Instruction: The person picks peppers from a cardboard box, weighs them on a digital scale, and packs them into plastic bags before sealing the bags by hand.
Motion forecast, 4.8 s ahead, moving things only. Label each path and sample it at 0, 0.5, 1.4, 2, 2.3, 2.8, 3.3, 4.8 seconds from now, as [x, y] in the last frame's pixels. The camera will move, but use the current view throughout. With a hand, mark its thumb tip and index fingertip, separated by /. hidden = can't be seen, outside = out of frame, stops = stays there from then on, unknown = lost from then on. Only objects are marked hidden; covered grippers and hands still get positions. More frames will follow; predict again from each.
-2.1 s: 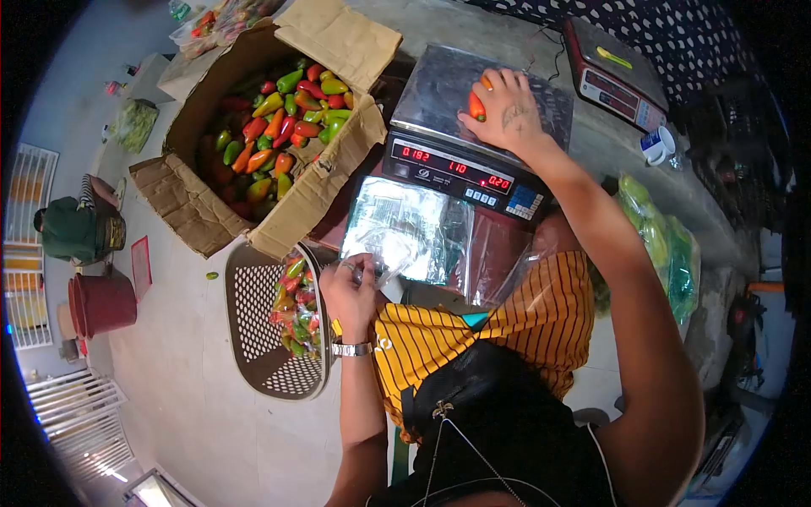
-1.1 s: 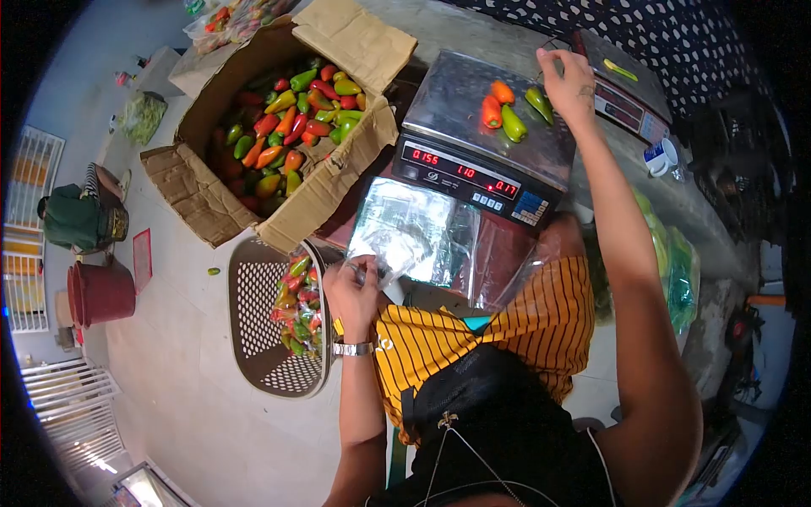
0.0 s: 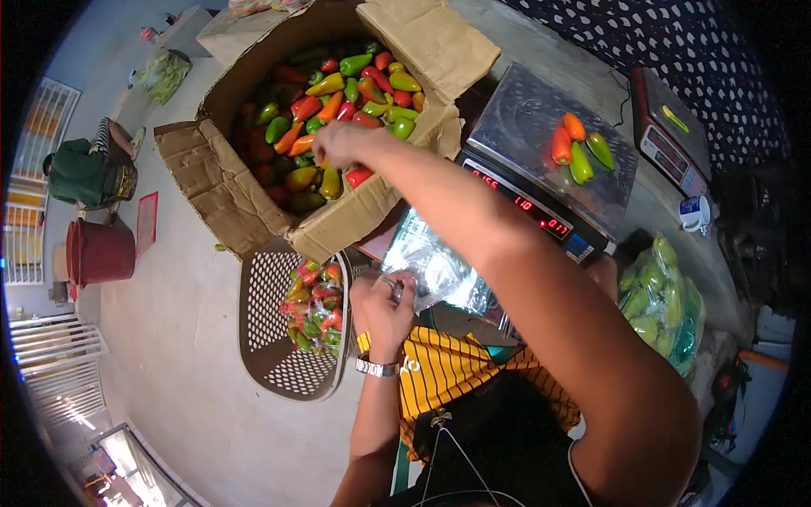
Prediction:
clear plastic bag: [431, 273] [428, 278] [438, 276] [441, 277] [440, 279] [447, 286] [448, 280] [430, 280]
light green pepper: [580, 164] [580, 164] [580, 164] [580, 164] [580, 164] [580, 164] [580, 164] [323, 148]
red pepper: [359, 176] [416, 170] [545, 167] [603, 190] stops
right hand: [334, 160]/[325, 157] [325, 167]/[351, 156] [538, 173]/[543, 152] [593, 194]/[612, 178] [651, 185]/[668, 175] unknown

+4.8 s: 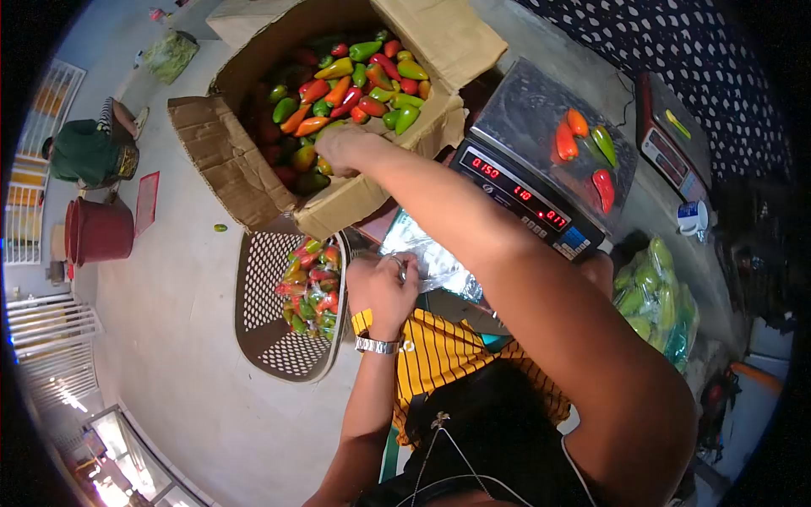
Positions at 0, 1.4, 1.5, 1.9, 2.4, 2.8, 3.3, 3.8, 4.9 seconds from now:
clear plastic bag: [428, 264] [447, 268] [448, 267] [447, 268] [461, 266] [519, 268] [531, 274] [509, 279] [508, 279]
long orange-red pepper: [565, 142] [565, 142] [565, 142] [565, 142] [565, 142] [565, 142] [565, 142] [566, 161] [510, 268]
light green pepper: [329, 131] [370, 126] stops
red pepper: [603, 189] [605, 186] [607, 187] [592, 219] [565, 266] [536, 289] [513, 283] [490, 295] hidden
olive-yellow pepper: [324, 165] [585, 178] [583, 180] [582, 181] [570, 224] [538, 263] [523, 273] [496, 286] [522, 298]
left hand: [416, 264]/[413, 261] [426, 271]/[420, 266] [425, 271]/[420, 268] [420, 270]/[413, 267] [441, 284]/[430, 247] [498, 293]/[518, 234] [510, 287]/[527, 237] [492, 289]/[493, 241] [489, 274]/[476, 228]
right hand: [342, 165]/[336, 157] [583, 188]/[610, 172] [593, 185]/[620, 172] [600, 172]/[619, 163] [569, 238]/[559, 220] [545, 261]/[520, 261] [591, 192]/[595, 184] [557, 173]/[562, 145] [541, 276]/[550, 254]

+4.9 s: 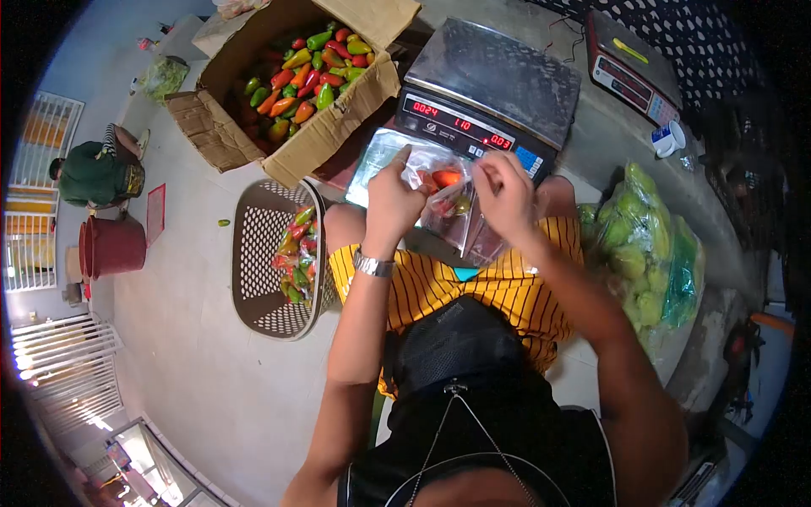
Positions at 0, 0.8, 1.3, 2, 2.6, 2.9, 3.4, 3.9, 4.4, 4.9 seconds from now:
clear plastic bag: [444, 188] [438, 190] [463, 181] [452, 160] [447, 170] [464, 151] [423, 232] [444, 223] [450, 265] [442, 271]
long orange-red pepper: [445, 179] [443, 174] [487, 197] [480, 175] hidden hidden hidden hidden [424, 290] [427, 291]
dark green pepper: hidden [427, 182] [451, 195] [451, 181] hidden hidden hidden hidden [424, 272] [440, 277]
olive-yellow pepper: [461, 204] hidden hidden hidden hidden hidden hidden hidden [482, 266] hidden
left hand: [425, 186]/[407, 149] [438, 189]/[415, 143] [424, 163]/[411, 168] [407, 163]/[384, 165] [457, 172]/[434, 156] [464, 136]/[443, 121] [455, 233]/[458, 194] [460, 239]/[460, 230] [423, 233]/[428, 261] [450, 254]/[451, 265]
right hand: [471, 176]/[479, 157] [444, 204]/[448, 181] [493, 168]/[504, 153] [490, 130]/[482, 121] [461, 158]/[441, 140] [440, 189]/[437, 149] [422, 207]/[424, 192] [439, 186]/[430, 190] [555, 106]/[553, 141] [461, 175]/[476, 165]

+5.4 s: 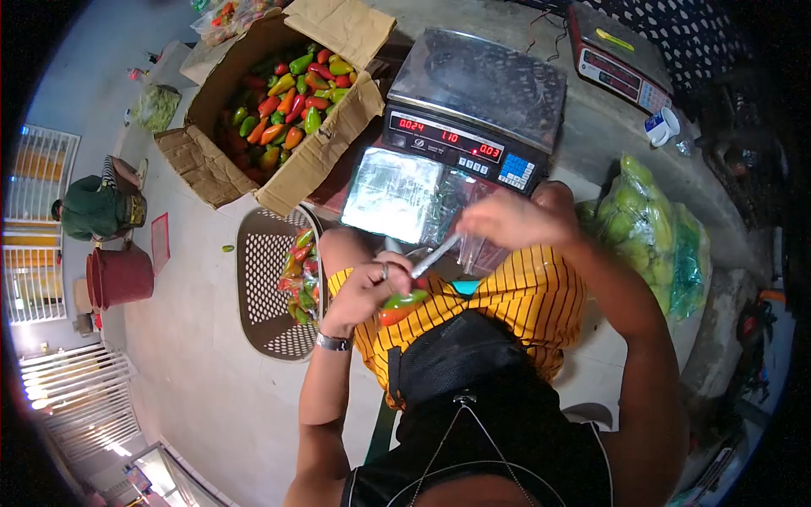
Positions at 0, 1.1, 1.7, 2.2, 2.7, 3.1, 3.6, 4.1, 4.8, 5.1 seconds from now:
clear plastic bag: [405, 299] [468, 214] [469, 234] [459, 284] [469, 238] [445, 303] [470, 278] [490, 212] [462, 256] [460, 251]
long orange-red pepper: [395, 314] [488, 217] [473, 240] [428, 307] [472, 214] [453, 322] [464, 299] [521, 230] hidden hidden
dark green pepper: [403, 300] [462, 210] [446, 231] [435, 269] [467, 241] [442, 287] [451, 264] [481, 238] hidden hidden
red pepper: hidden [443, 195] [469, 207] [468, 278] [465, 265] [417, 285] [490, 254] [477, 195] [465, 257] [462, 254]
olive-yellow pepper: hidden hidden hidden [495, 285] hidden hidden hidden [471, 165] hidden hidden
left hand: [406, 283]/[406, 290] [429, 204]/[433, 203] [433, 225]/[438, 221] [441, 244]/[442, 243] [439, 260]/[436, 248] [429, 261]/[426, 253] [444, 247]/[447, 242] [439, 227]/[448, 222] [450, 239]/[457, 229] [450, 232]/[453, 224]
right hand: [464, 225]/[464, 229] [428, 276]/[421, 296] [435, 260]/[432, 278] [460, 240]/[452, 248] [434, 288]/[433, 307] [462, 251]/[463, 240] [453, 251]/[443, 245] [450, 249]/[446, 242] [469, 223]/[466, 215] [462, 222]/[464, 236]

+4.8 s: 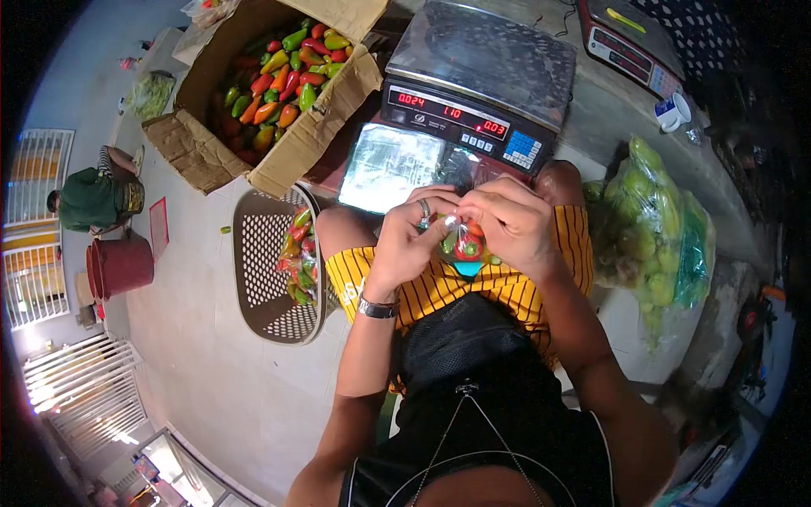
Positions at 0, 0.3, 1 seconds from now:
right hand: [473, 206]/[469, 197] [465, 204]/[467, 218] [466, 214]/[467, 206]

